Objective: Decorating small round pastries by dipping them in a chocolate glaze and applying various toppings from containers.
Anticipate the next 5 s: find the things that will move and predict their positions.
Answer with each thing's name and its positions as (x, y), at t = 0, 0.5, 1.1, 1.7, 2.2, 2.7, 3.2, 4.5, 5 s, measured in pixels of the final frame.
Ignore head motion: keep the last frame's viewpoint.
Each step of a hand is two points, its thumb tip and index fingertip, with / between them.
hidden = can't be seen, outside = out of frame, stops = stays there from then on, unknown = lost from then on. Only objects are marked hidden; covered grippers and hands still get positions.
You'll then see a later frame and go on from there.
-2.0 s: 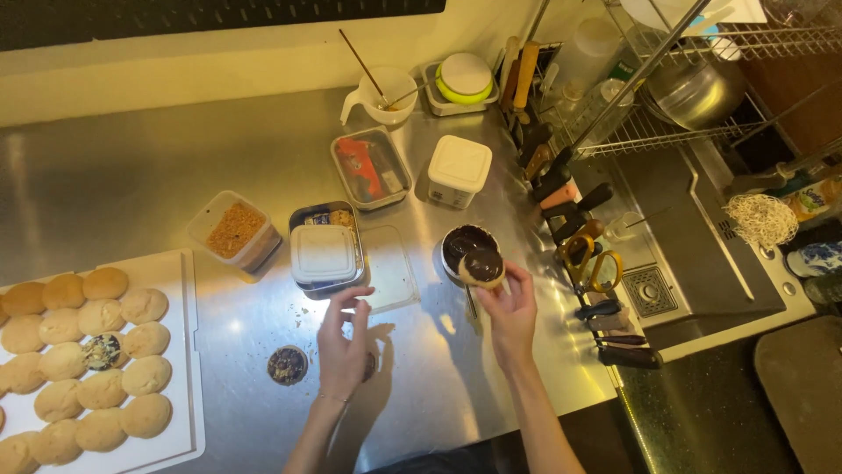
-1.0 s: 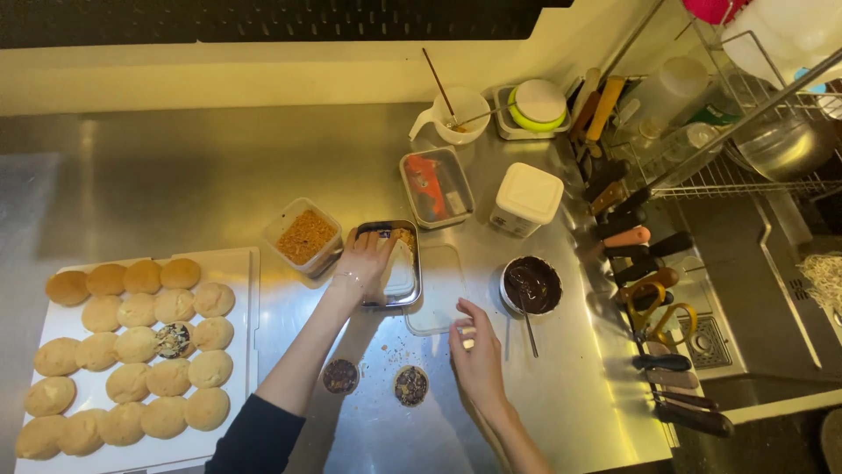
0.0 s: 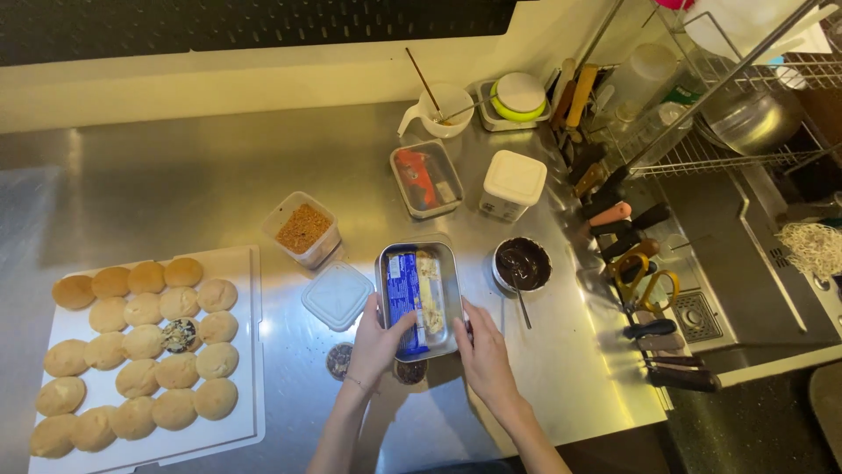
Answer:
metal tin with almond flakes and blue packet: (418, 299) (432, 314) (410, 338) (389, 350) (405, 351) (415, 344) (392, 337) (372, 194) (354, 186)
left hand: (421, 306)/(397, 289) (410, 322)/(401, 300) (389, 351)/(378, 329) (380, 367)/(359, 345) (390, 366)/(373, 342) (393, 361)/(379, 332) (383, 357)/(365, 330) (365, 199)/(352, 204) (330, 184)/(331, 197)
right hand: (456, 321)/(464, 296) (453, 326)/(446, 286) (437, 368)/(430, 368) (481, 333)/(475, 323) (455, 349)/(447, 336) (431, 365)/(430, 370) (483, 348)/(479, 338) (487, 336)/(481, 326) (494, 330)/(488, 320)

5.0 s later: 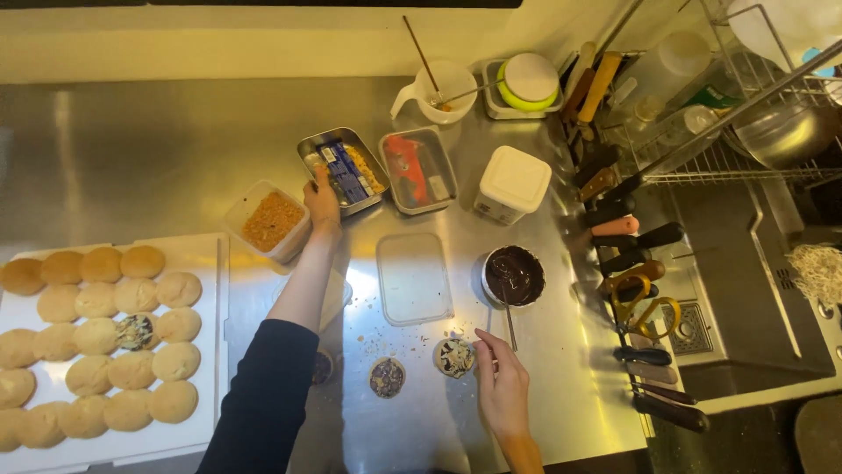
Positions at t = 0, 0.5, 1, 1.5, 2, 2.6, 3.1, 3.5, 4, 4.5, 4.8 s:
small round pastry: (172, 402) (172, 402) (172, 402) (172, 402) (179, 414) (195, 468) (454, 399) (564, 294) (519, 274) (503, 277) (505, 274)
left hand: (316, 167)/(319, 180) (351, 257)/(366, 268) outside outside (59, 467)/(77, 430) (207, 434)/(251, 437) (434, 380)/(457, 380) (515, 346)/(520, 338) (518, 326)/(514, 321) (517, 339)/(511, 337) (518, 348)/(513, 343)
right hand: (482, 347)/(477, 333) (473, 344)/(462, 324) (295, 383)/(303, 353) (200, 412)/(221, 357) (169, 430)/(224, 369) outside/(202, 448) (457, 424)/(472, 376) (557, 313)/(581, 279) (521, 291)/(519, 265) (514, 288)/(507, 268) (516, 289)/(510, 268)

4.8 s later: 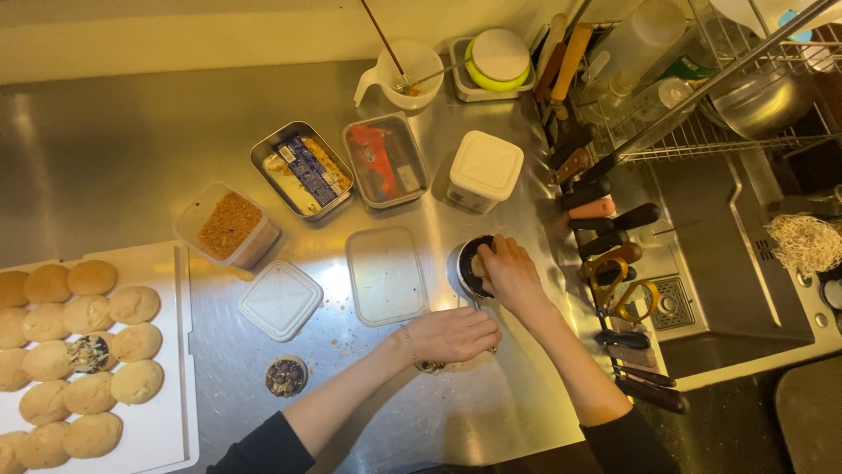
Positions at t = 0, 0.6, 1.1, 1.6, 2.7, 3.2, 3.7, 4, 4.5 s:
small round pastry: (480, 265) (511, 264) (477, 326) (318, 438) (331, 420) stops
clear tub of chocolate balls: (479, 186) (479, 186) (479, 186) (479, 186) (479, 186) (487, 180) outside outside outside
white square tub lid: (487, 165) (487, 165) (487, 165) (487, 165) (487, 165) (490, 158) outside (505, 398) (501, 370)
metal spoon with chocolate glaze: (479, 308) (512, 318) stops
left hand: (493, 342)/(488, 337) (478, 324)/(486, 309) (505, 361)/(445, 287) (342, 438)/(300, 396) (325, 316)/(303, 280) (371, 305)/(359, 273) outside/(414, 459) outside/(374, 451) outside/(292, 473)
right hand: (492, 279)/(486, 257) (513, 277)/(525, 251) (469, 345)/(504, 310) (415, 396)/(420, 362) (398, 192)/(408, 176) (474, 196)/(479, 125) outside/(395, 462) (480, 431)/(502, 355) (346, 473)/(320, 458)

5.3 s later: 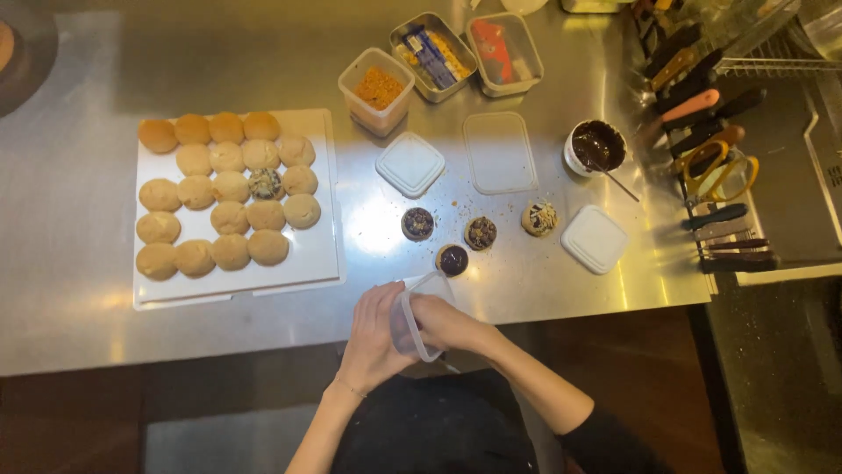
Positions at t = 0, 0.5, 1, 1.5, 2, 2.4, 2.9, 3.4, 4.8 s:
clear tub of chocolate balls: (418, 319) (412, 296) (402, 300) (394, 299) (393, 297) (393, 299) (393, 302) (397, 304) (429, 326)
left hand: (434, 343)/(404, 286) (434, 325)/(381, 282) (426, 327)/(369, 287) (423, 324)/(355, 286) (423, 325)/(354, 288) (424, 326)/(356, 288) (424, 329)/(356, 290) (422, 333)/(361, 293) (449, 347)/(404, 305)
right hand: (396, 334)/(399, 319) (464, 267)/(464, 254) (457, 266)/(456, 258) (458, 248)/(458, 237) (466, 243)/(467, 233) (466, 251)/(465, 242) (464, 257)/(463, 252) (446, 266)/(438, 256) (413, 340)/(411, 332)

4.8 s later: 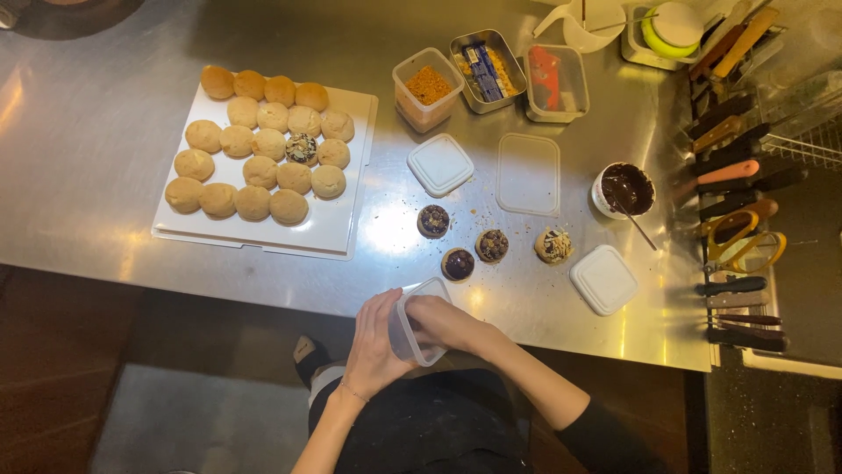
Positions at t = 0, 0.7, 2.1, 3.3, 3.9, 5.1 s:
clear tub of chocolate balls: (418, 323) (389, 301) (386, 304) (422, 329) (412, 314) (396, 307)
left hand: (433, 349)/(399, 294) (406, 334)/(355, 281) (405, 336)/(353, 284) (428, 358)/(406, 301) (425, 342)/(387, 291) (411, 333)/(367, 285)
right hand: (399, 333)/(399, 326) (452, 267)/(454, 259) (457, 279)/(458, 273) (407, 335)/(397, 327) (409, 324)/(412, 319) (459, 280)/(468, 278)

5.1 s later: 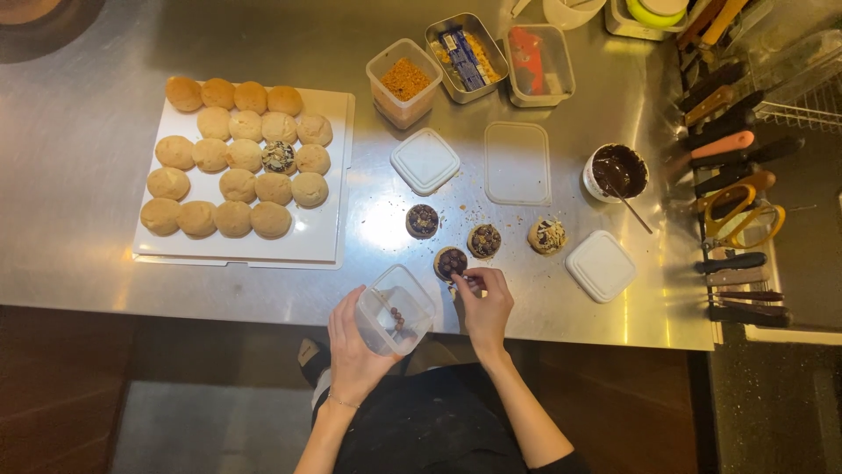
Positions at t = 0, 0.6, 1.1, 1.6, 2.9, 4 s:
clear tub of chocolate balls: (393, 311) (390, 309) (388, 309) (389, 307) (390, 293) (370, 274)
white square tub lid: (600, 266) (600, 266) (600, 266) (600, 266) (597, 261) (379, 270)
left hand: (411, 335)/(362, 291) (409, 334)/(358, 291) (407, 334)/(356, 291) (408, 335)/(357, 290) (402, 330)/(364, 266) (344, 238)/(356, 219)
right hand: (456, 276)/(465, 273) (472, 275)/(472, 268) (465, 271)/(466, 267) (454, 281)/(470, 267) (574, 284)/(616, 235) (381, 323)/(379, 243)

